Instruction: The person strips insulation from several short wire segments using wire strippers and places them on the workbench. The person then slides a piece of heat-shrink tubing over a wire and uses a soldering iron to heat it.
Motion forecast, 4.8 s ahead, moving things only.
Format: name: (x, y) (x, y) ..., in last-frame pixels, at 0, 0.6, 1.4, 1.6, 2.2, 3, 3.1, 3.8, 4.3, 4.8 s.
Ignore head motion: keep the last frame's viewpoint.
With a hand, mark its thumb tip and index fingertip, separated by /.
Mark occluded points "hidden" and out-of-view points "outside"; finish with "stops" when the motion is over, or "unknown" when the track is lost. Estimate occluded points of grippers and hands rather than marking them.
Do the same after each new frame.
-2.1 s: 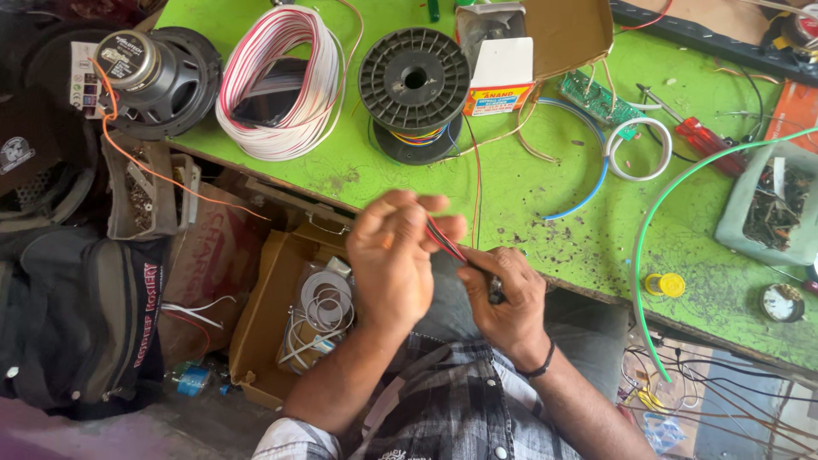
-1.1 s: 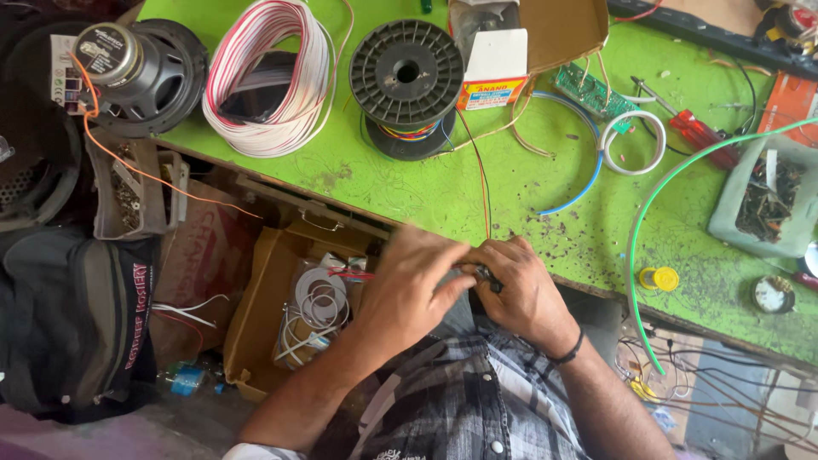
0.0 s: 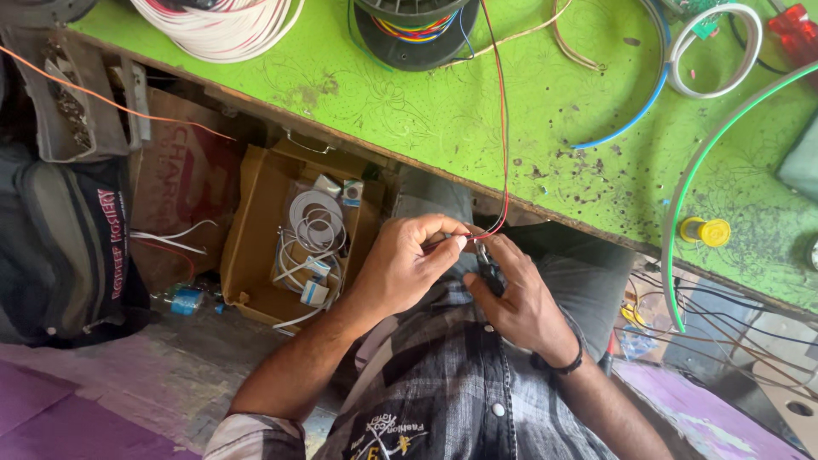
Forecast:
blue-handled wire cutters: (488, 266) (490, 267) hidden hidden hidden (598, 206) (571, 203) (534, 221) (527, 222) (525, 224)
black spool of coloured wire: (415, 19) (415, 19) (415, 19) (415, 19) outside outside stops
bunch of short red and black wires: (465, 238) (462, 240) (469, 220) (480, 212) (497, 219) (520, 228) (513, 229) (489, 213) (485, 200) (482, 202)
left hand: (461, 242)/(466, 237) (465, 244)/(467, 241) (415, 127)/(414, 98) (487, 54)/outside (487, 31)/outside (526, 176)/(540, 179) (508, 183)/(522, 183) (493, 182)/(506, 177) (480, 175)/(488, 173) (484, 193)/(497, 171)
right hand: (468, 278)/(470, 230) (470, 277)/(472, 255) (506, 224)/(487, 194) (507, 219)/(498, 197) (692, 368)/(721, 355) (553, 209)/(559, 199) (521, 201)/(533, 195) (490, 210)/(500, 206) (490, 208)/(500, 210) (490, 213)/(499, 213)

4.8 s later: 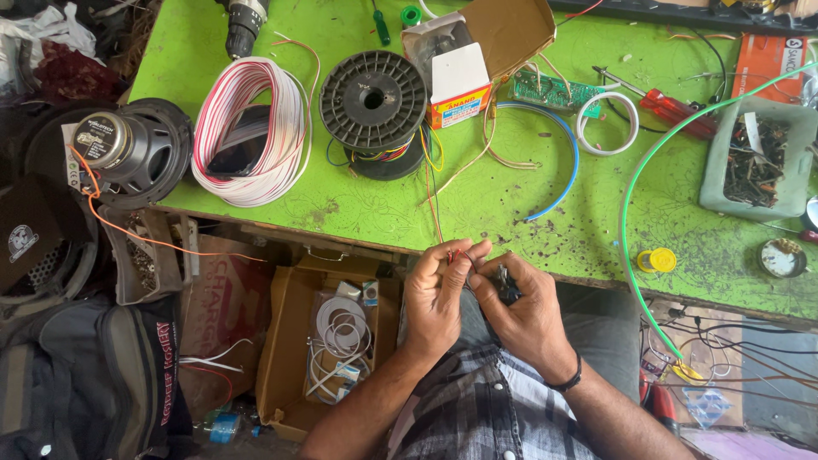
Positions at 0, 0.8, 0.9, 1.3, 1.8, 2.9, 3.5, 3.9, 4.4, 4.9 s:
blue-handled wire cutters: (505, 282) (504, 284) (504, 285) (502, 276) (471, 257) (443, 254) (436, 255) (423, 249) (443, 269) (607, 265)
bunch of short red and black wires: (465, 271) (467, 273) (467, 274) (442, 263) (384, 249) (414, 254) (392, 251) (393, 243) (386, 268) (424, 212)
left hand: (464, 263)/(470, 245) (472, 268)/(483, 252) (473, 267)/(485, 253) (405, 239)/(416, 235) (271, 221)/(276, 212) (407, 261)/(395, 238) (403, 242)/(405, 243) (409, 241)/(411, 244) (403, 265)/(406, 263) (409, 190)/(432, 197)
right hand: (474, 279)/(482, 278) (479, 281)/(485, 274) (477, 282)/(485, 273) (466, 281)/(468, 267) (443, 264)/(442, 253) (437, 262)/(430, 247) (429, 268)/(431, 252) (415, 260)/(424, 247) (423, 281)/(427, 261) (575, 260)/(573, 253)

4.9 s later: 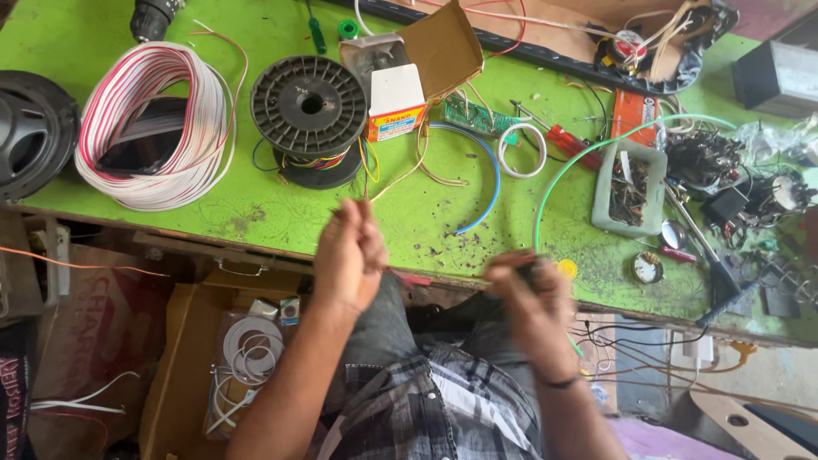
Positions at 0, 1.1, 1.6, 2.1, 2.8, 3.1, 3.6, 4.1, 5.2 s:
blue-handled wire cutters: (528, 272) (484, 257) (534, 212) (529, 228) (530, 213) (531, 226) stops
bunch of short red and black wires: (358, 224) (378, 206) (372, 205) (405, 201) stops
left hand: (343, 201)/(366, 208) (460, 199)/(454, 167) (457, 192)/(455, 179) (408, 155)/(412, 150) (436, 186)/(430, 180) (439, 213)/(435, 203) (429, 222)/(426, 210) (427, 217)/(420, 202) (422, 217)/(423, 201)
right hand: (498, 270)/(497, 263) (466, 252)/(479, 245) (516, 191)/(540, 178) (558, 209)/(551, 207) (528, 217)/(524, 211) (542, 212)/(542, 207) (549, 135)/(561, 155) (701, 143)/(705, 160) (449, 214)/(449, 194)

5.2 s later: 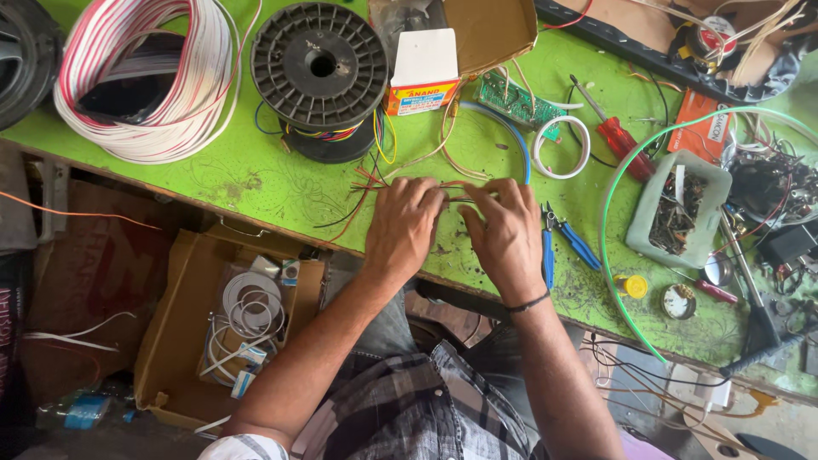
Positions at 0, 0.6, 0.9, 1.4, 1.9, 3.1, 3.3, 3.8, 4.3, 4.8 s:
blue-handled wire cutters: (559, 240) (559, 240) (559, 240) (599, 254) (497, 334) (485, 348) (485, 349) (515, 376) (557, 293) (564, 305)
short black wire: hidden hidden (312, 150) (449, 322) (448, 313) (457, 327) (457, 327) (440, 317) (423, 308) hidden
left hand: (436, 209)/(440, 192) (419, 195)/(431, 172) (318, 156)/(333, 120) (445, 323)/(450, 323) (469, 317)/(471, 310) (468, 334)/(469, 324) (472, 335)/(469, 325) (461, 369)/(462, 377) (434, 311)/(429, 311) (454, 218)/(451, 210)
right hand: (466, 211)/(470, 188) (531, 249)/(537, 244) (547, 283)/(567, 266) (571, 255)/(608, 229) (483, 345)/(486, 311) (479, 355)/(479, 317) (479, 358)/(477, 321) (504, 373)/(488, 359) (540, 283)/(553, 261) (550, 288)/(558, 273)

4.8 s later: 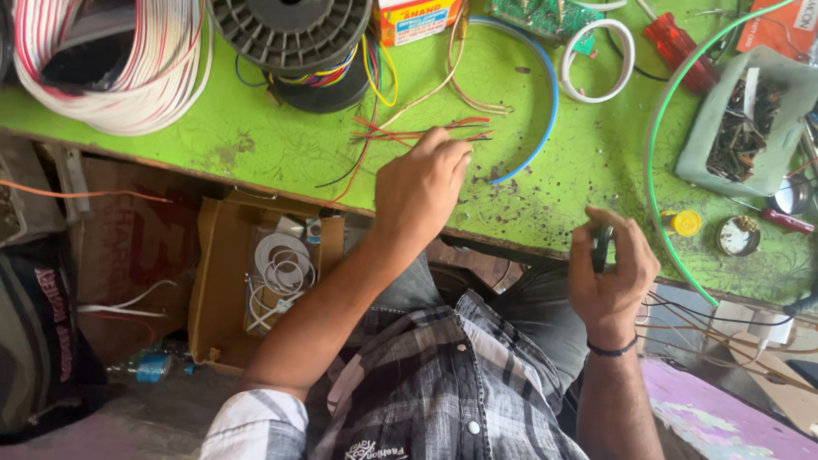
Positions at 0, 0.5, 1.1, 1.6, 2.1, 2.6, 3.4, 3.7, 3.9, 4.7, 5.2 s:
blue-handled wire cutters: (599, 245) (589, 267) (539, 288) (530, 292) (527, 295) (526, 299) (575, 201) (595, 196) stops
short black wire: hidden hidden hidden hidden hidden hidden (472, 270) (476, 269) (493, 269) hidden hidden
short red wire: hidden (477, 131) (491, 262) (478, 273) (477, 277) (478, 278) (465, 300) (471, 300) (496, 277) (491, 252) (486, 254)
small round flux tin: (738, 236) (738, 236) (738, 236) (738, 236) (738, 236) (738, 236) (738, 236) (738, 236) (738, 236) (808, 251) (508, 263)
left hand: (469, 158)/(466, 149) (478, 135)/(466, 133) (510, 268)/(512, 265) (498, 281)/(498, 280) (499, 285)/(498, 283) (502, 287)/(499, 284) (476, 286)/(480, 268) (474, 277)/(475, 273) (485, 279)/(485, 275) (486, 257)/(481, 258) (481, 258)/(470, 254)
right hand: (584, 227)/(593, 210) (564, 250)/(576, 230) (515, 285)/(525, 247) (502, 287)/(513, 249) (505, 293)/(507, 258) (506, 299)/(507, 273) (557, 200)/(576, 174) (577, 222)/(598, 200) (555, 269)/(560, 256) (764, 251)/outside (490, 291)/(531, 244)

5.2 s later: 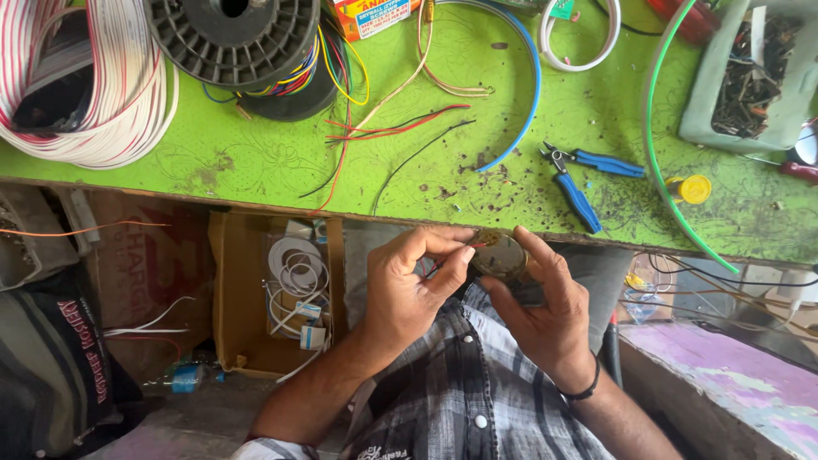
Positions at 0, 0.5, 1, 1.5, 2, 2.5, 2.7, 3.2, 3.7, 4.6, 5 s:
short black wire: hidden (462, 240) (462, 238) hidden hidden hidden hidden (393, 234) (408, 263) (484, 244) (481, 243)
short red wire: (476, 247) (466, 247) (469, 250) (473, 252) (469, 260) (464, 267) (407, 301) (396, 308) (390, 326) hidden hidden
small round flux tin: (500, 253) (489, 254) (488, 257) (507, 248) (498, 253) (734, 210) (765, 206) (746, 189) stops
curved blue and white strip: (538, 72) (538, 72) (538, 72) (538, 72) (538, 72) (538, 72) (538, 72) (538, 72) (521, 109) (528, 123) (526, 129)
left hand: (470, 251)/(459, 248) (461, 250)/(448, 249) (464, 247)/(451, 247) (460, 262)/(459, 271) (460, 262)/(461, 268) (449, 268)/(452, 271) (407, 242)/(409, 242) (387, 246)/(390, 237) (405, 272)/(399, 265) (486, 250)/(473, 257) (484, 246)/(471, 259)
right hand: (487, 283)/(522, 230) (484, 282)/(514, 238) (487, 279)/(508, 245) (504, 269)/(532, 229) (496, 274)/(519, 237) (686, 227)/(733, 219) (742, 229)/(794, 212) (520, 182)/(502, 161) (485, 205)/(483, 196) (511, 203)/(497, 180) (520, 219)/(515, 189)

